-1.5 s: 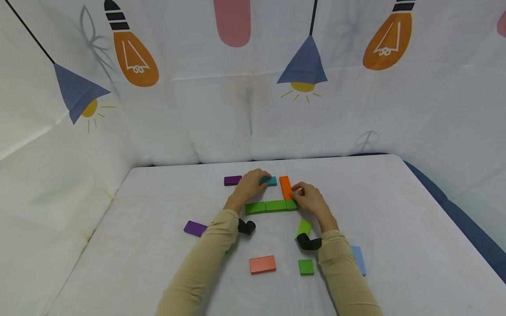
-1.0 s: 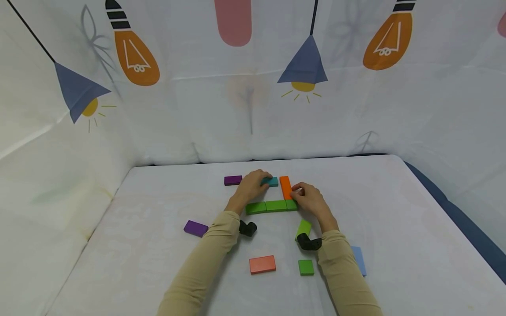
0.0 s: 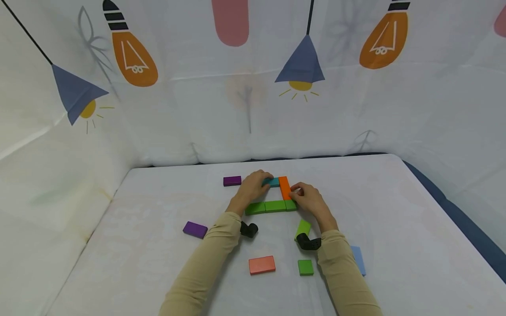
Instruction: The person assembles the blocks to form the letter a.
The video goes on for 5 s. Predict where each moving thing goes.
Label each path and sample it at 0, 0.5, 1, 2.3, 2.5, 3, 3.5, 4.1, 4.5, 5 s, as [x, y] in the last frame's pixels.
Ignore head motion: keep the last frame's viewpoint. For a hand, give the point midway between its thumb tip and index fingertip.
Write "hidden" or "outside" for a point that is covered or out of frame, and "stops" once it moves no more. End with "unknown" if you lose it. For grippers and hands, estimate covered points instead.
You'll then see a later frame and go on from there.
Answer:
dark purple block: [232, 181] [232, 181] [232, 181] [235, 180] [235, 181] [234, 182] [234, 185] [237, 186] [238, 188] [242, 188]
left hand: [272, 183] [273, 183] [262, 176] [236, 181] [235, 180] [234, 182] [235, 184] [239, 187] stops

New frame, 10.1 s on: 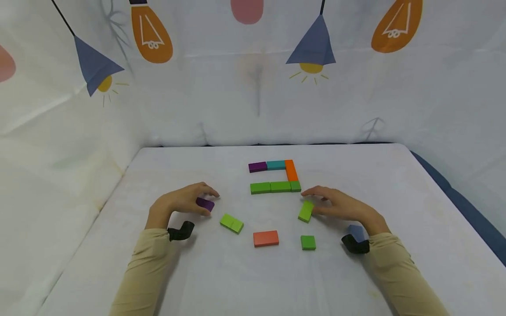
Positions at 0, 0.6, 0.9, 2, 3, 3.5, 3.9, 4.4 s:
violet block: [205, 205] [205, 205] [206, 205] [210, 200] [213, 200] [219, 198] [220, 198] [224, 196]
lime green block: [306, 212] [306, 214] [306, 213] [306, 207] [305, 202] stops
left hand: [213, 208] [207, 211] [208, 209] [213, 198] [216, 198] [222, 195] [224, 195] [228, 193]
right hand: [311, 206] [307, 219] [307, 218] [309, 211] [307, 205] [304, 201] stops

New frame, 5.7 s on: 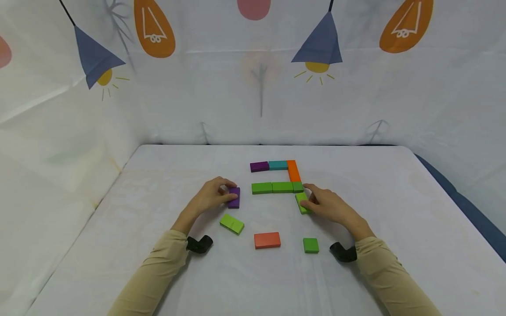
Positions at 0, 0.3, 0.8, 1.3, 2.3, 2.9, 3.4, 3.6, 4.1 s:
violet block: [234, 197] [236, 197] [236, 198] [237, 198] [238, 198] [244, 200] stops
left hand: [236, 193] [237, 193] [239, 193] [239, 193] [240, 193] [246, 195] stops

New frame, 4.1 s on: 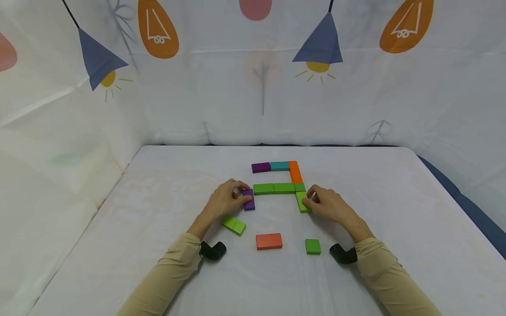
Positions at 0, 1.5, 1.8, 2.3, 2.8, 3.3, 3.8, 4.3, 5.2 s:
lime green block: [234, 225] [234, 225] [234, 225] [234, 225] [234, 225] [237, 225] [240, 225] [248, 222] [259, 219]
left hand: [250, 195] [251, 195] [243, 196] [233, 224] [236, 232] [241, 231] [243, 231] [253, 229] [264, 226]
right hand: [307, 202] [309, 204] [311, 207] [311, 207] [311, 207] [311, 206] [310, 206] [308, 210] [305, 222]

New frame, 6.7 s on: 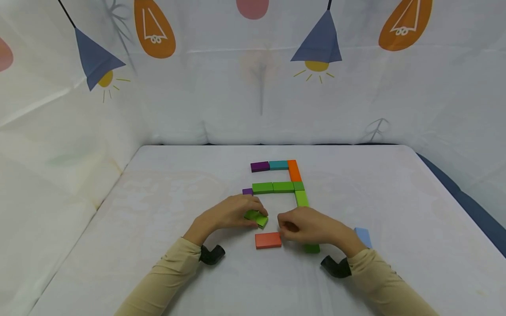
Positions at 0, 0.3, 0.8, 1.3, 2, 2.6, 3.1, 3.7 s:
salmon orange block: [268, 241] [268, 241] [268, 241] [268, 240] [269, 239] [272, 238] [273, 236] [275, 233]
left hand: [262, 226] [261, 222] [250, 198] [247, 197] [262, 211] [261, 222] stops
right hand: [285, 237] [280, 240] [273, 244] [271, 244] [273, 243] [277, 241] stops

